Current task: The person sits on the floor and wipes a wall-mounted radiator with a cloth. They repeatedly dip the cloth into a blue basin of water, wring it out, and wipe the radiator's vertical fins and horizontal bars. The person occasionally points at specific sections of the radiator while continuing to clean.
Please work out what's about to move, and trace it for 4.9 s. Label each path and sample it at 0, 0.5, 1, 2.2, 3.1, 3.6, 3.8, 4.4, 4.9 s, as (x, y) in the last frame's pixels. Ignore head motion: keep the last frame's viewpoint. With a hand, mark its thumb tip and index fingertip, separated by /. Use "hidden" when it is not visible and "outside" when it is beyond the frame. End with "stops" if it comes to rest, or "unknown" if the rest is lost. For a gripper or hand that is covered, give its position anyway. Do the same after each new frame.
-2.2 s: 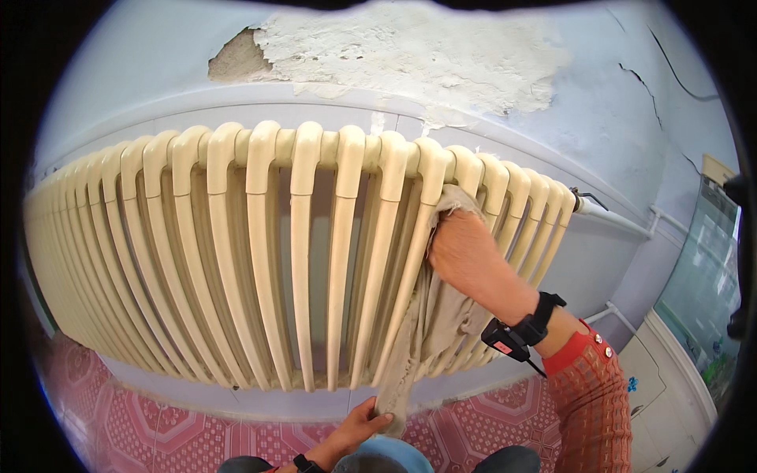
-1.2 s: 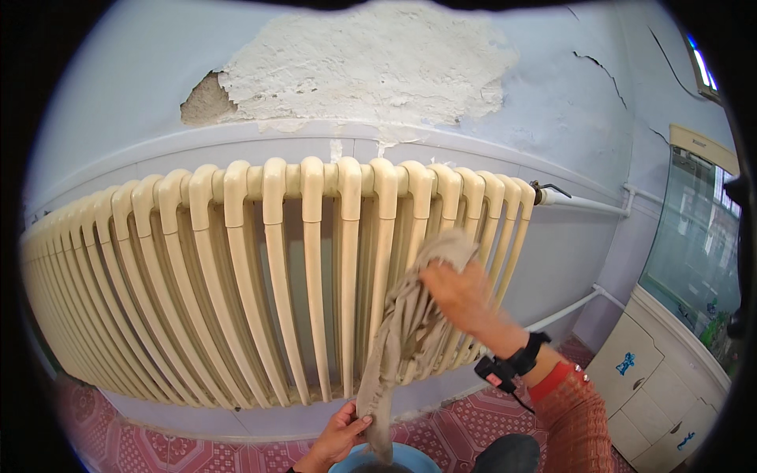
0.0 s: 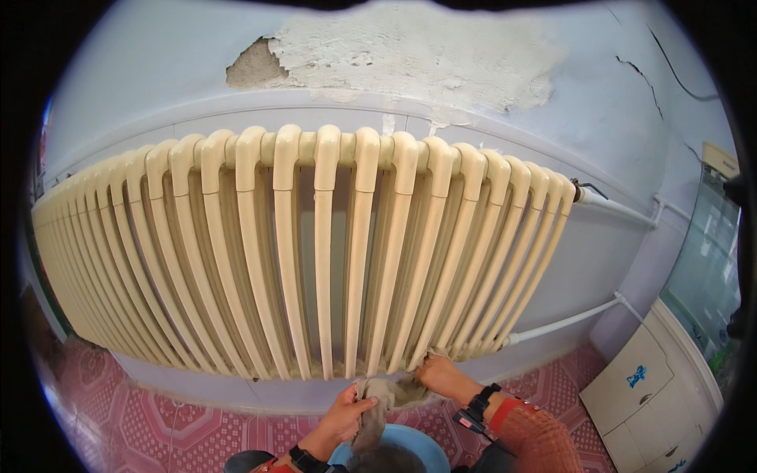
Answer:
grey-beige cleaning cloth: (381, 400) (403, 304) (405, 304) (394, 336) (373, 395) (368, 391) (389, 363) (390, 276) (388, 270)
left hand: (374, 399)/(376, 384) (372, 387)/(371, 366) (373, 384)/(373, 365) (364, 391)/(365, 372) (371, 393)/(373, 378) (362, 394)/(363, 378) (362, 392)/(363, 375) (375, 389)/(375, 376) (365, 387)/(371, 386)
right hand: (426, 377)/(426, 375) (430, 231)/(429, 212) (426, 235)/(427, 226) (418, 285)/(414, 284) (385, 366)/(384, 365) (386, 384)/(379, 379) (416, 345)/(406, 336) (403, 172)/(393, 168) (402, 193)/(403, 190)

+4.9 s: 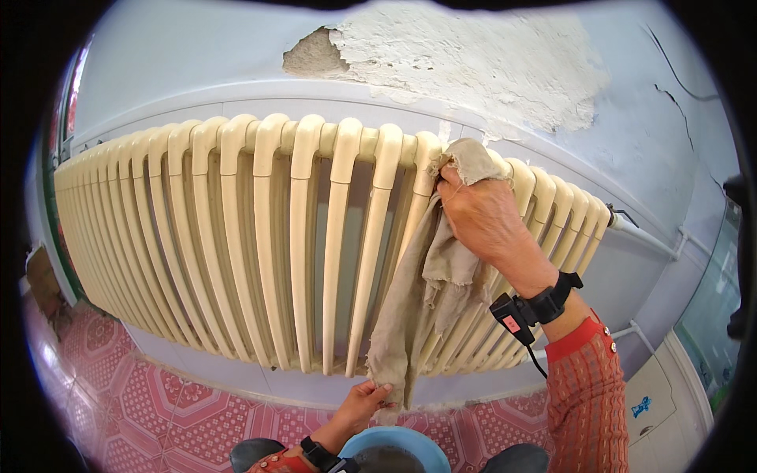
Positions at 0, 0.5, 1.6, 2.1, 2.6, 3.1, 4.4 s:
grey-beige cleaning cloth: (428, 274) (419, 304) (396, 274) (395, 293) (374, 357) (358, 277) (351, 352)
left hand: (385, 388)/(392, 387) (388, 386)/(395, 387) (366, 373)/(371, 370) (373, 376)/(375, 373) (361, 375)/(366, 372) (355, 371)/(356, 369) (346, 373)/(351, 369)
right hand: (454, 201)/(455, 197) (428, 242)/(430, 235) (421, 207)/(424, 205) (400, 234)/(400, 223) (385, 341)/(391, 336) (396, 221)/(398, 216) (356, 333)/(355, 332)

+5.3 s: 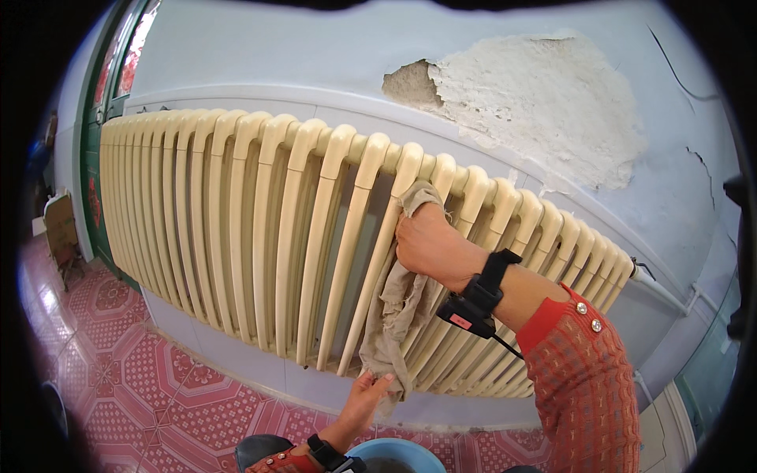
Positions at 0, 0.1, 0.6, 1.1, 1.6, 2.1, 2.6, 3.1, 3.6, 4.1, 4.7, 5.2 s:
grey-beige cleaning cloth: (400, 302) (397, 303) (392, 314) (368, 373) (436, 418) (440, 423) (420, 431) (433, 430) (418, 432) (419, 444) (461, 404) (463, 391)
left hand: (388, 377)/(391, 371) (389, 378)/(391, 373) (391, 379)/(394, 373) (395, 394)/(397, 392) (399, 406)/(403, 408) (390, 409)/(391, 406) (392, 422)/(396, 397) (393, 435)/(391, 419) (421, 438)/(422, 431) (421, 431)/(424, 427) (405, 418)/(407, 416) (406, 416)/(416, 417)
right hand: (422, 251)/(418, 247) (422, 252)/(416, 250) (407, 264)/(406, 262) (390, 366)/(374, 359) (465, 404)/(463, 391) (479, 412)/(474, 401) (458, 440)/(453, 419) (477, 432)/(469, 416) (432, 448)/(431, 426) (430, 436)/(419, 431) (514, 372)/(519, 363) (545, 287)/(534, 264)

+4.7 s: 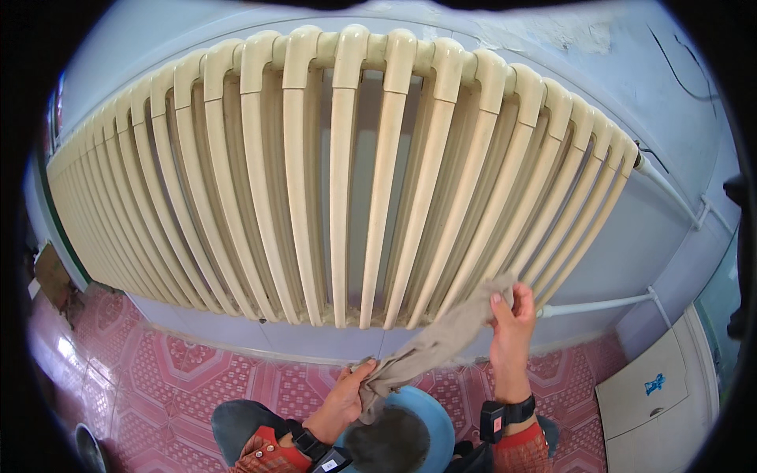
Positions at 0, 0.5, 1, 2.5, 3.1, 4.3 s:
grey-beige cleaning cloth: (435, 343) (424, 330) (394, 368) (395, 390) (388, 378) (390, 384)
right hand: (496, 297)/(503, 283) (507, 167)/(493, 144) (453, 279)/(430, 265) (428, 376)/(431, 360) (397, 327)/(419, 296) (421, 345)/(423, 320)

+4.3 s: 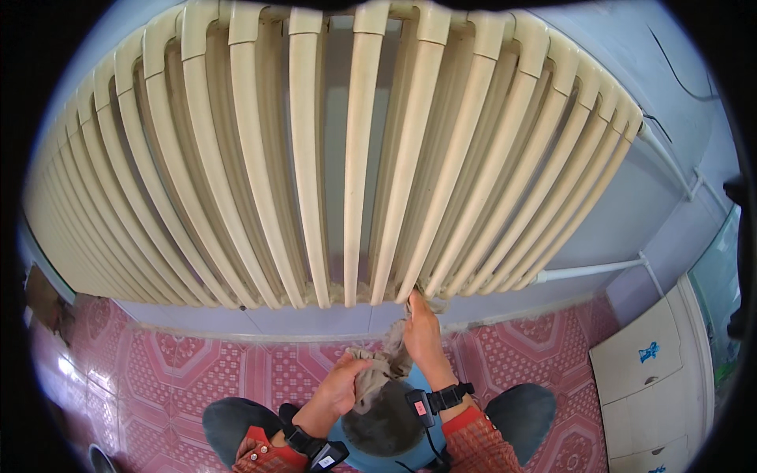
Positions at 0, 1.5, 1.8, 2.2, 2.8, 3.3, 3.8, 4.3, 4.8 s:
grey-beige cleaning cloth: (383, 364) (397, 373) (397, 370) (389, 372) (404, 378) (387, 349) stops
left hand: (368, 361)/(375, 351) (380, 358)/(381, 353) (386, 364)/(387, 358) (379, 360)/(384, 352) (384, 365)/(385, 353) (396, 376)/(400, 369) (398, 384)/(401, 382) stops
right hand: (412, 320)/(412, 293) (428, 358)/(422, 334) (425, 362)/(420, 337) (440, 365)/(435, 348) (430, 340)/(429, 344) (414, 322)/(417, 295) (409, 319)/(408, 312) (405, 325)/(407, 324) (405, 314)/(406, 309)

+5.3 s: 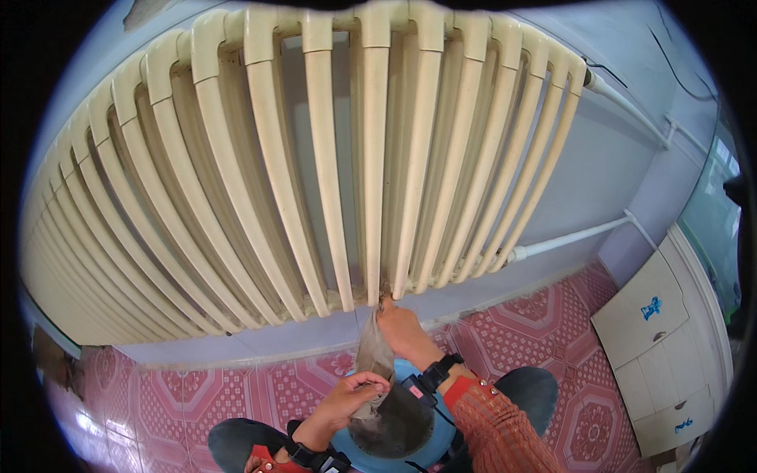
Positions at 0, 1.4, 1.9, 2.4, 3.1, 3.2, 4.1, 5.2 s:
right hand: (385, 320)/(386, 313) (386, 322)/(384, 318) (381, 324)/(380, 317) (382, 322)/(375, 317) (379, 322)/(367, 325) (380, 323)/(363, 321) (379, 322)/(363, 309) (390, 327)/(375, 311)

